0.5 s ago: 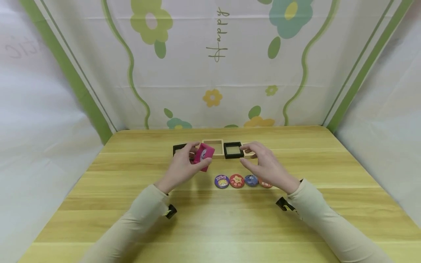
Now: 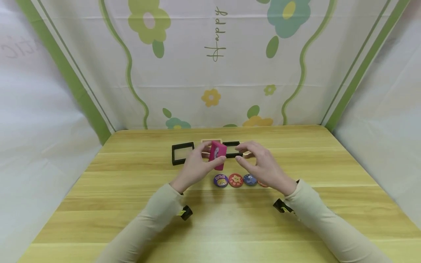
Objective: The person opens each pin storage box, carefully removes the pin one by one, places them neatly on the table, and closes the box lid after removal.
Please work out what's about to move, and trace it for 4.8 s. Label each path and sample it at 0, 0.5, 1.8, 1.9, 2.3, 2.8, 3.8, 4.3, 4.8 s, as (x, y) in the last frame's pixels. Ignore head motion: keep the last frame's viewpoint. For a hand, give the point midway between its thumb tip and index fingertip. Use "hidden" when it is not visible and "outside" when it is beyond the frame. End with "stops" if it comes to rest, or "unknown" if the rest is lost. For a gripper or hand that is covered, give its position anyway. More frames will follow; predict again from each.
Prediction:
pink square pin storage box: (218, 155) (226, 159) (228, 160) (227, 161) (226, 161) (226, 161) (228, 163) (223, 162) (219, 166)
white round cartoon pin: (217, 153) (225, 157) (226, 160) (226, 161) (225, 161) (225, 162) (227, 163) (223, 162) (218, 166)
left hand: (220, 151) (227, 155) (233, 163) (233, 164) (232, 163) (231, 164) (231, 163) (228, 163) (221, 168)
right hand: (235, 155) (233, 166) (232, 166) (232, 167) (231, 166) (232, 169) (231, 167) (229, 168) (227, 164)

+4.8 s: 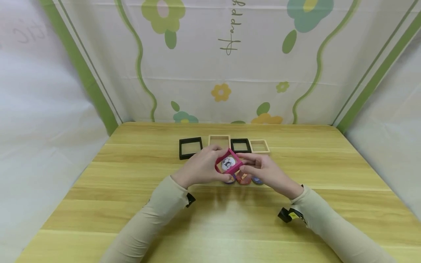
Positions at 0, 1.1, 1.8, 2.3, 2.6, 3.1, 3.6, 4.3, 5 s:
pink square pin storage box: (229, 163) (234, 154) (234, 155) (233, 156) (234, 157) (236, 158) stops
white round cartoon pin: (228, 163) (234, 154) (237, 156) (234, 157) (235, 159) (238, 163) (239, 166) (240, 168) (244, 163)
left hand: (231, 164) (235, 153) (233, 147) (232, 146) (234, 147) stops
right hand: (238, 161) (243, 155) (244, 155) (243, 158) (245, 155) (239, 163) (240, 166) (243, 169) (246, 166)

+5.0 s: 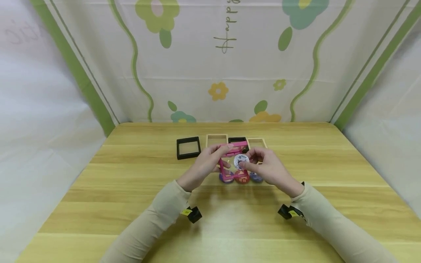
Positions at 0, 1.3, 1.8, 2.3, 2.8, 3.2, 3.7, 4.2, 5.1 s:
pink square pin storage box: (234, 160) (202, 152) (198, 146) (190, 140) (191, 140) (192, 142) stops
white round cartoon pin: (241, 162) (242, 159) (232, 160) (215, 161) (210, 171) (210, 173) (211, 176) stops
left hand: (232, 147) (199, 140) (192, 134) (183, 126) (183, 126) (184, 127) (185, 127) (187, 129) (188, 131)
right hand: (243, 164) (242, 160) (231, 161) (216, 162) (209, 170) (210, 171) (210, 174) (214, 173) (217, 164)

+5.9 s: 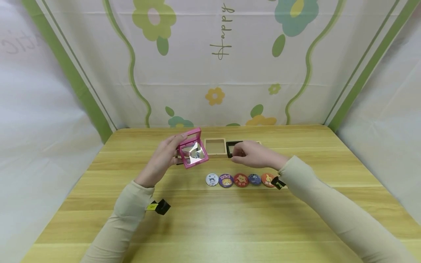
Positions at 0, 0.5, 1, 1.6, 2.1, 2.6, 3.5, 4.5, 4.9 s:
pink square pin storage box: (193, 150) (193, 150) (186, 152) (161, 144) (152, 146) (152, 149) (160, 154) (163, 153) (163, 154)
left hand: (187, 137) (186, 138) (181, 138) (155, 132) (146, 135) (148, 139) (155, 143) (157, 145) (158, 146)
right hand: (233, 161) (251, 162) (255, 164) (257, 165) (259, 167) stops

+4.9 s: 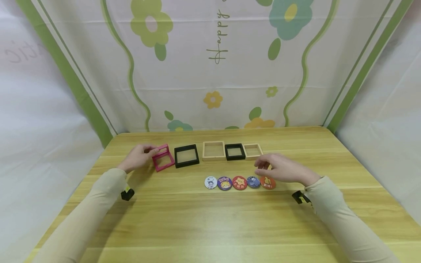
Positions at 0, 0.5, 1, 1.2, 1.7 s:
left hand: (157, 150) (157, 155) (159, 158) (159, 159) (161, 162)

